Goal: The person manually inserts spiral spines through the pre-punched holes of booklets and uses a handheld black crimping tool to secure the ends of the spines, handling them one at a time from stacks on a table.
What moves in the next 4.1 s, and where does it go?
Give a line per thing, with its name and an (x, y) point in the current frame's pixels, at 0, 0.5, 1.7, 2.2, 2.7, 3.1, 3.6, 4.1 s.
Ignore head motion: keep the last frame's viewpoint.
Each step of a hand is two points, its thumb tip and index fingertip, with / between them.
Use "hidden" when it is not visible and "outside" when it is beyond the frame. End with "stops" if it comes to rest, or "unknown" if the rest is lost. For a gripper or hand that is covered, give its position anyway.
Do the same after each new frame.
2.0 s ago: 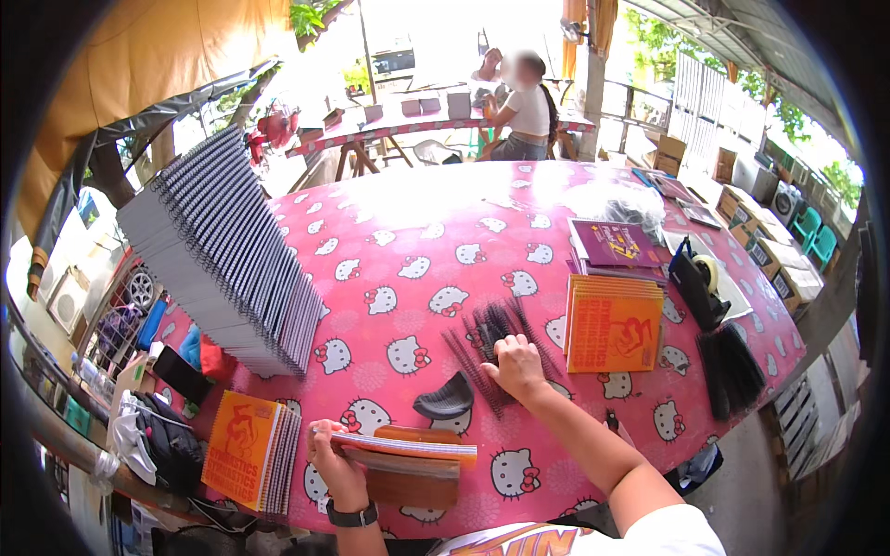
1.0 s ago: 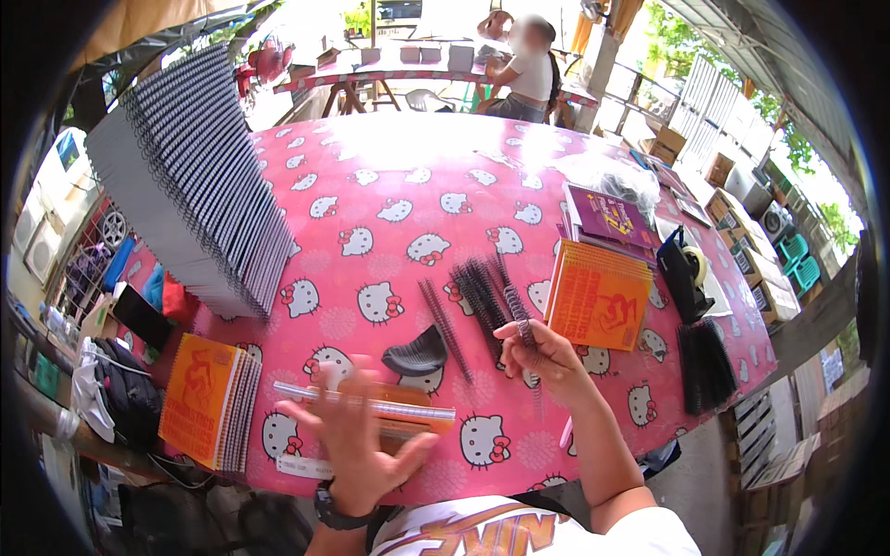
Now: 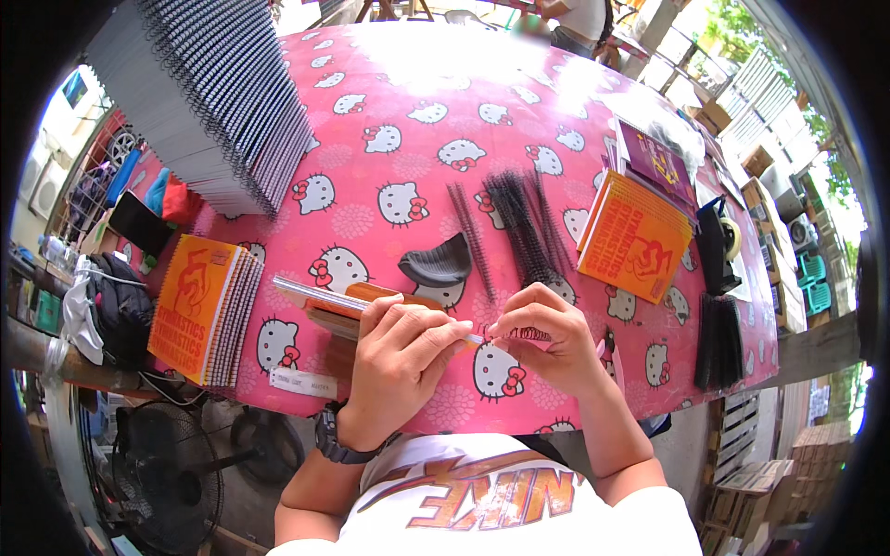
black spiral coil: (528, 334) (524, 339) (515, 338) (512, 325) (523, 342) (521, 341) (517, 349) (518, 330)
left hand: (460, 342)/(464, 328) (453, 348)/(457, 348) (478, 330)/(473, 315) (472, 321)/(474, 310) (474, 329)/(479, 317) (464, 331)/(485, 311) (446, 346)/(469, 320) (449, 339)/(455, 331)
right hand: (499, 343)/(492, 329) (500, 349)/(487, 337) (489, 339)/(497, 318) (485, 333)/(490, 311) (487, 334)/(491, 313) (488, 339)/(496, 322) (484, 346)/(491, 329) (489, 334)/(493, 317)

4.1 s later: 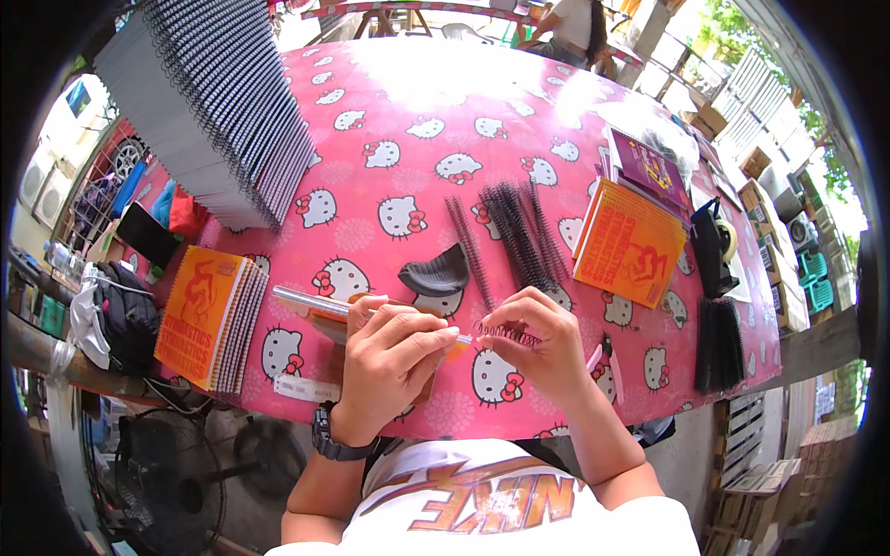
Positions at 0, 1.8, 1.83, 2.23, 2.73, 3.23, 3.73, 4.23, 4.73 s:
orange booklet: (359, 314) (361, 320) (362, 321) (361, 315) (376, 335) (376, 325) (389, 326) (389, 329) (380, 321)
black handheld crimping tool: (435, 272) (471, 321) (469, 325) (479, 325) (476, 318) (444, 310) (418, 299) (406, 311) (450, 290)
black spiral coil: (515, 335) (523, 356) (524, 358) (529, 368) (511, 366) (490, 344) (470, 342) (468, 343) (504, 337)
left hand: (447, 344)/(452, 336) (460, 355)/(450, 338) (460, 357)/(449, 339) (458, 364)/(447, 346) (418, 352)/(397, 342) (428, 349)/(403, 329) (401, 339)/(375, 305) (402, 343)/(374, 292) outside
right hand: (485, 340)/(489, 322) (502, 319)/(447, 316) (501, 323)/(449, 322) (493, 337)/(459, 315) (486, 347)/(465, 317) (478, 323)/(449, 310) (462, 309)/(429, 300) (439, 323)/(421, 299) (465, 314)/(462, 289)

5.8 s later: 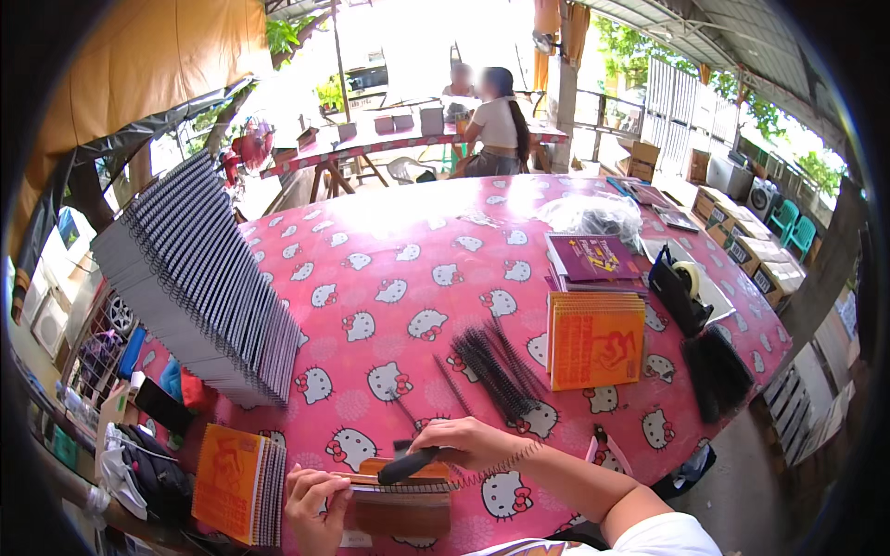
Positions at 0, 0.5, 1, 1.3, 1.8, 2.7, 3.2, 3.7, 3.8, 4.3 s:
orange booklet: (378, 484) (375, 483) (376, 484) (366, 485) (374, 485) (402, 484) (408, 479) (424, 474) (428, 478) (441, 489)
black handheld crimping tool: (407, 464) (413, 462) (414, 465) (407, 474) (399, 474) (373, 456) (370, 451) (436, 441) stops
black spiral coil: (456, 484) (464, 477) (460, 486) (465, 480) (452, 483) (427, 481) (411, 479) (427, 471) (438, 479) (412, 470)
left hand: (353, 493)/(347, 485) (375, 493)/(362, 484) (378, 487)/(369, 472) (338, 487)/(293, 456) (338, 485)/(305, 458) (330, 479)/(308, 459) (334, 475)/(319, 454) (347, 470)/(336, 453) (358, 470)/(350, 455) (403, 478)/(393, 473)
right hand: (431, 468)/(412, 450) (431, 466)/(416, 447) (428, 464)/(405, 464) (420, 477)/(387, 463) (403, 482)/(382, 464) (377, 464)/(360, 451) (362, 461)/(355, 449) (379, 455)/(368, 416) (379, 472)/(363, 437) (391, 492)/(404, 463)

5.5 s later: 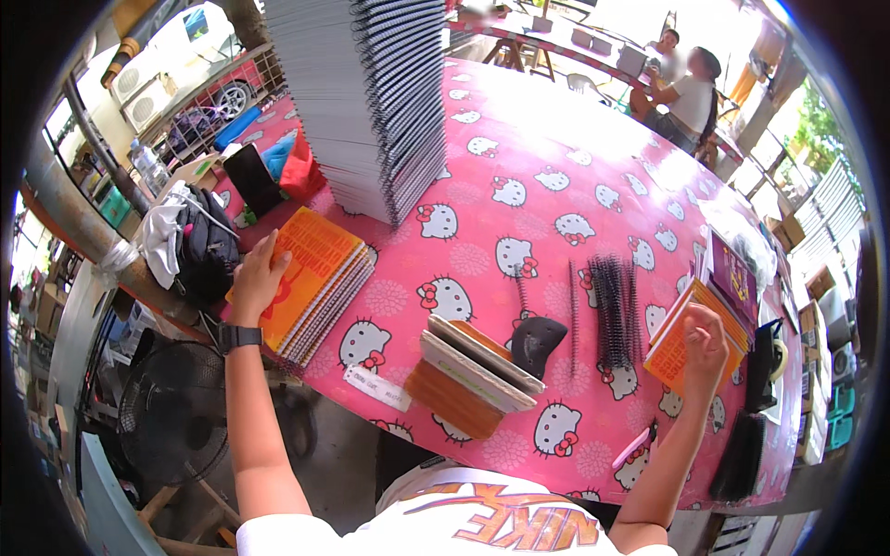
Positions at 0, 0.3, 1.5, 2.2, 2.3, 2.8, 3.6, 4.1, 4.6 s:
orange booklet: (684, 347) (684, 347) (503, 330) (472, 359) (472, 360) (461, 342) (465, 340) (462, 345) (460, 345)
black handheld crimping tool: (535, 343) (535, 343) (535, 343) (535, 343) (535, 343) (535, 343) (535, 343) (535, 343) (563, 353)
black spiral coil: (572, 317) (572, 317) (572, 317) (589, 302) (608, 310) (594, 390) (601, 398) (600, 449) (605, 439)
left hand: (289, 254)/(275, 228) (281, 251)/(272, 224) (439, 310)/(434, 276) (418, 305)/(425, 287) (412, 304)/(411, 281) (557, 398)/(558, 360) (558, 399)/(571, 344) (556, 422)/(549, 409) (537, 427)/(532, 408)
right hand: (689, 324)/(689, 311) (704, 330)/(716, 311) (556, 406)/(559, 390) (584, 291)/(592, 274) (601, 294)/(604, 273) (586, 408)/(583, 379) (570, 411)/(575, 387) (541, 346)/(549, 302) (555, 375)/(571, 340)

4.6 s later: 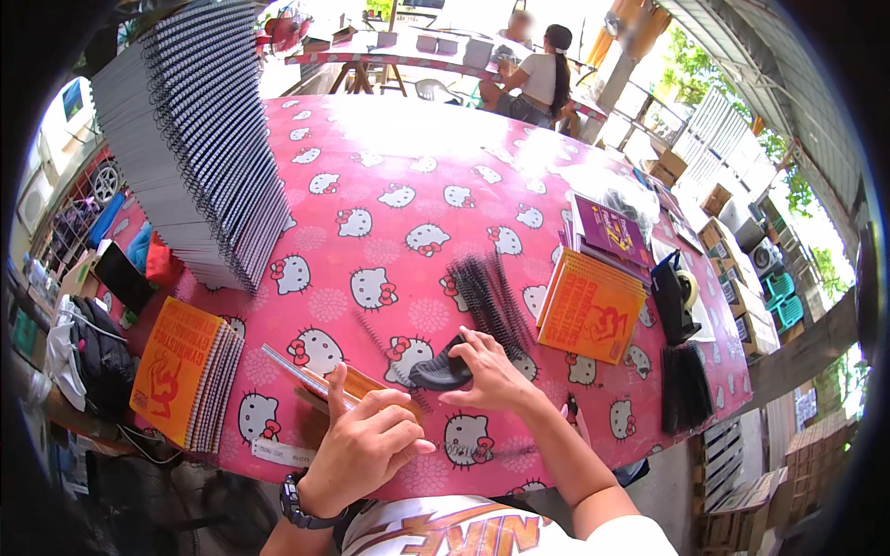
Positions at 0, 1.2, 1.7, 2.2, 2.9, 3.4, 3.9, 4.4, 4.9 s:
orange booklet: (341, 392) (360, 407) (363, 410) (361, 404) (376, 405) (369, 407) (354, 399) (356, 404) (357, 409)
black handheld crimping tool: (442, 368) (425, 401) (424, 386) (428, 394) (410, 379) (403, 392) (403, 377) (378, 372) (369, 378)
black spiral coil: (494, 453) (482, 428) (479, 434) (474, 436) (456, 422) (467, 426) (432, 416) (397, 415) (396, 416)
left hand: (433, 454)/(419, 438) (410, 427)/(385, 412) (403, 429)/(393, 409) (398, 420)/(383, 406) (359, 416)/(336, 397) (354, 415)/(337, 402) (303, 393)/(269, 353) (305, 384)/(271, 344) (304, 383)/(285, 350)
right hand: (448, 389)/(452, 350) (483, 405)/(447, 389) (464, 395)/(436, 379) (487, 407)/(434, 392) (408, 400)/(387, 379) (413, 405)/(378, 388) (422, 391)/(379, 384) (413, 378)/(372, 375) (375, 375)/(356, 367)

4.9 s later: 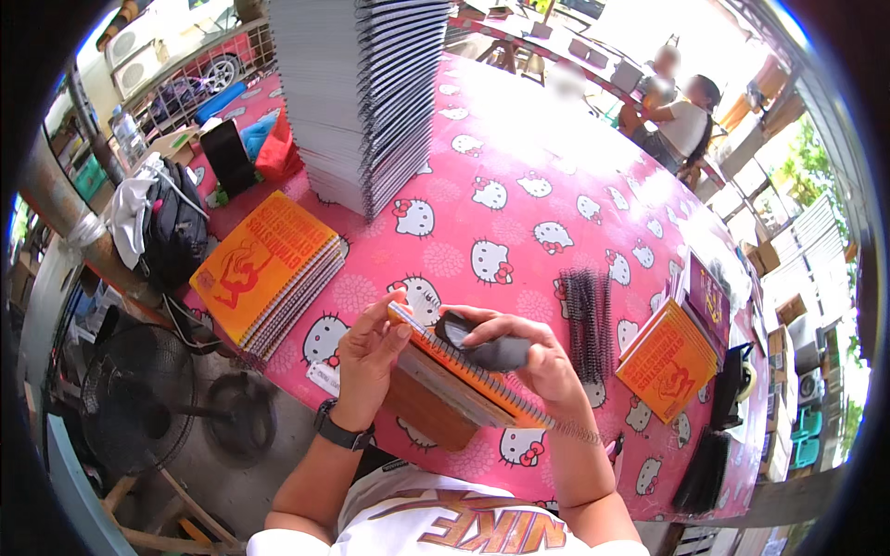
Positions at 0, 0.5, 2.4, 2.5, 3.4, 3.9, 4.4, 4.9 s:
orange booklet: (466, 374) (468, 378) (247, 258) (250, 263) (270, 255) stops
orange booklet: (669, 363) (669, 363) (669, 363) (669, 363) (663, 373) (670, 386) (528, 360) (438, 368)
black handheld crimping tool: (484, 347) (454, 328) (517, 368) stops
black spiral coil: (508, 395) (493, 386) (202, 228) (218, 233) hidden hidden hidden hidden
black spiral coil: hidden hidden (454, 324) (458, 323) hidden hidden (646, 430) (577, 410)
left hand: (408, 327)/(398, 288) (407, 322)/(404, 289) (174, 276)/(167, 277) (182, 275)/(174, 276) (286, 286)/(287, 270) (358, 287)/(357, 270) (455, 356)/(449, 302) (368, 344)/(363, 306)
right hand: (499, 347)/(470, 332) (481, 329)/(449, 313) (485, 334)/(492, 319) (482, 333)/(490, 319) (700, 379)/(708, 377) (696, 400)/(697, 401) (600, 409)/(621, 393) (544, 421)/(554, 391)

